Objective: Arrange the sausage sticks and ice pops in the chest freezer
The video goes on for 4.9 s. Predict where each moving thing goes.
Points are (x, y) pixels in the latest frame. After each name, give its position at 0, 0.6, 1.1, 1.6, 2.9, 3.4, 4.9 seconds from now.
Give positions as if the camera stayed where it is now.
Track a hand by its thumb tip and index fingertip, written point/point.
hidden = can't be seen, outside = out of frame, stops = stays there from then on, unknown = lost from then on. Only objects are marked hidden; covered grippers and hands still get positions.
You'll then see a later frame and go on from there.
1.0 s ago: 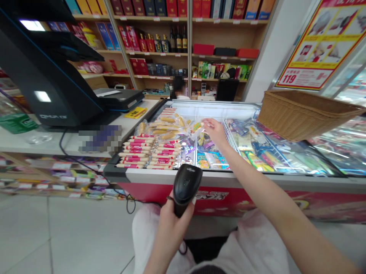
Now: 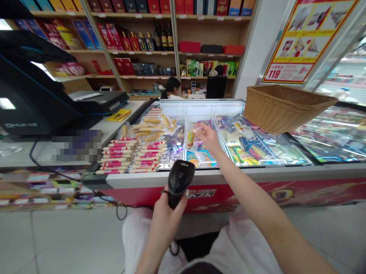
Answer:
black barcode scanner: (180, 179) (175, 183) (175, 184) (175, 181) (178, 180) (177, 180) (180, 179)
yellow snack in clear wrapper: (190, 138) (233, 128) stops
yellow snack in clear wrapper: hidden (171, 124) (171, 124) (184, 128) (237, 122) (238, 128) (238, 128)
yellow snack in clear wrapper: (166, 121) (166, 121) (166, 121) (166, 121) (166, 121) (166, 121) (190, 138)
left hand: (187, 193)/(181, 191) (182, 195)/(176, 192) (178, 197)/(176, 193) (180, 195)/(175, 191) (185, 192)/(179, 189) (182, 193)/(178, 190) (187, 190)/(181, 189)
right hand: (195, 131)/(194, 127) (239, 135)/(233, 133) (179, 134)/(174, 133) (190, 125)/(191, 126) (239, 126)/(235, 126) (213, 128)/(206, 125) (191, 137)/(190, 135)

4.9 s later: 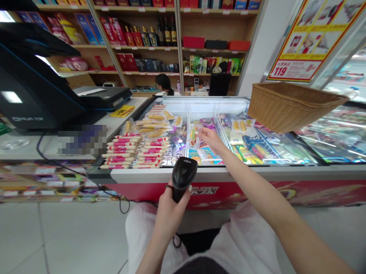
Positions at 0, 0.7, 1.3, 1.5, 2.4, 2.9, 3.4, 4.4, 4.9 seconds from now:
yellow snack in clear wrapper: (193, 135) (200, 130) (239, 125) hidden hidden hidden hidden hidden hidden
yellow snack in clear wrapper: (178, 121) (178, 121) (178, 121) (178, 121) (189, 127) (188, 127) (193, 126) (224, 118) (247, 126)
right hand: (195, 134)/(193, 131) (202, 133)/(203, 128) (247, 129)/(238, 122) (220, 124)/(214, 119) (185, 131)/(189, 126) (191, 134)/(192, 135) (197, 136)/(196, 134) (229, 124)/(227, 121) (248, 124)/(246, 123)

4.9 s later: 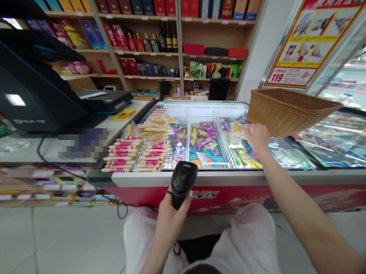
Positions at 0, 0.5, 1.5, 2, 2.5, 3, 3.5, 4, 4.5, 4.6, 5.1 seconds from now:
black barcode scanner: (184, 179) (177, 182) (186, 181) (184, 179) (183, 181) (185, 182) (178, 184) (178, 183) (186, 181) stops
yellow snack in clear wrapper: (247, 131) (260, 140) stops
yellow snack in clear wrapper: hidden (164, 131) (198, 137) (196, 140) (238, 127) (247, 130) hidden hidden hidden hidden hidden
yellow snack in clear wrapper: hidden hidden hidden hidden hidden hidden (164, 130) (178, 134) (197, 142) stops
left hand: (191, 192)/(185, 190) (182, 195)/(178, 191) (192, 193)/(186, 191) (192, 191)/(186, 190) (191, 193)/(185, 192) (191, 195)/(185, 192) (182, 197)/(177, 193) (182, 197)/(178, 193) (192, 193)/(186, 190) stops
right hand: (248, 128)/(246, 128) (165, 136)/(163, 128) (200, 128)/(203, 129) (197, 132)/(199, 131) (234, 125)/(232, 123) (249, 128)/(246, 129) (172, 134)/(168, 128) (182, 130)/(184, 129) (198, 132)/(200, 132) stops

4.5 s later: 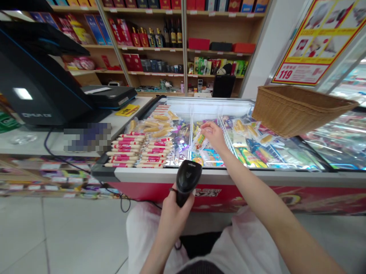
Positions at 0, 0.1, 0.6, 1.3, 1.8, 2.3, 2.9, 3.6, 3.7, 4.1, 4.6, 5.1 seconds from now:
black barcode scanner: (188, 178) (187, 178) (187, 179) (186, 179) (179, 181) (180, 180) (186, 178) (186, 177) (186, 177) (186, 178) (186, 179) (179, 181)
yellow snack in clear wrapper: (200, 139) (200, 140) (199, 139) (245, 126) hidden hidden hidden hidden hidden hidden hidden hidden
yellow snack in clear wrapper: hidden hidden hidden hidden (161, 133) (177, 130) (198, 137) (200, 139) (200, 138) (248, 124) (241, 124) hidden
left hand: (194, 191)/(188, 188) (193, 190)/(187, 187) (193, 192)/(187, 189) (193, 192)/(186, 188) (183, 194)/(178, 189) (185, 194)/(181, 190) (192, 190)/(186, 188) (193, 189)/(187, 188) (192, 190)/(187, 189) (192, 191)/(186, 189) (192, 192)/(186, 189) (182, 195)/(178, 188)
right hand: (201, 130)/(203, 129) (201, 130)/(202, 129) (200, 130)/(201, 130) (247, 127)/(245, 126) (176, 134)/(170, 128) (185, 130)/(183, 130) (204, 129)/(204, 128) (202, 130)/(200, 131) (203, 130)/(202, 130) (252, 120)/(249, 117) (243, 123)/(237, 122) (174, 136)/(171, 137)

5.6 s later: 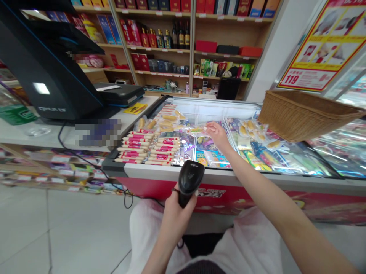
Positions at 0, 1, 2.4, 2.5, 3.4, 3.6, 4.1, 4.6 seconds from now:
yellow snack in clear wrapper: (196, 130) (206, 140) (203, 136) (203, 136) (203, 134) (223, 127) (262, 129) hidden
left hand: (196, 192)/(190, 188) (201, 188)/(194, 188) (202, 188)/(194, 186) (202, 188)/(194, 186) (202, 187)/(194, 187) (200, 188)/(193, 189) stops
right hand: (204, 129)/(207, 129) (208, 129)/(209, 132) (204, 135)/(208, 135) (204, 134)/(208, 135) (207, 134)/(209, 134) (228, 129)/(228, 129) (272, 132)/(266, 131) (213, 129)/(208, 128)

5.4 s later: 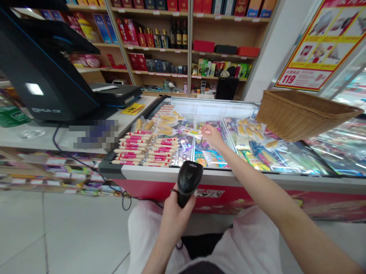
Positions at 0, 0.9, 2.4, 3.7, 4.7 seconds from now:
black barcode scanner: (189, 179) (183, 171) (186, 177) (192, 177) (191, 178)
yellow snack in clear wrapper: (194, 133) (202, 141) hidden hidden hidden
yellow snack in clear wrapper: hidden (167, 131) (167, 131) (206, 137) (247, 122)
left hand: (195, 191)/(189, 189) (193, 183)/(186, 188) (193, 189)/(187, 188) (200, 190)/(193, 190) (198, 190)/(191, 189)
right hand: (201, 133)/(201, 133) (207, 135)/(207, 136) (204, 129)/(200, 128) (208, 128)/(206, 128) (251, 117)/(252, 117)

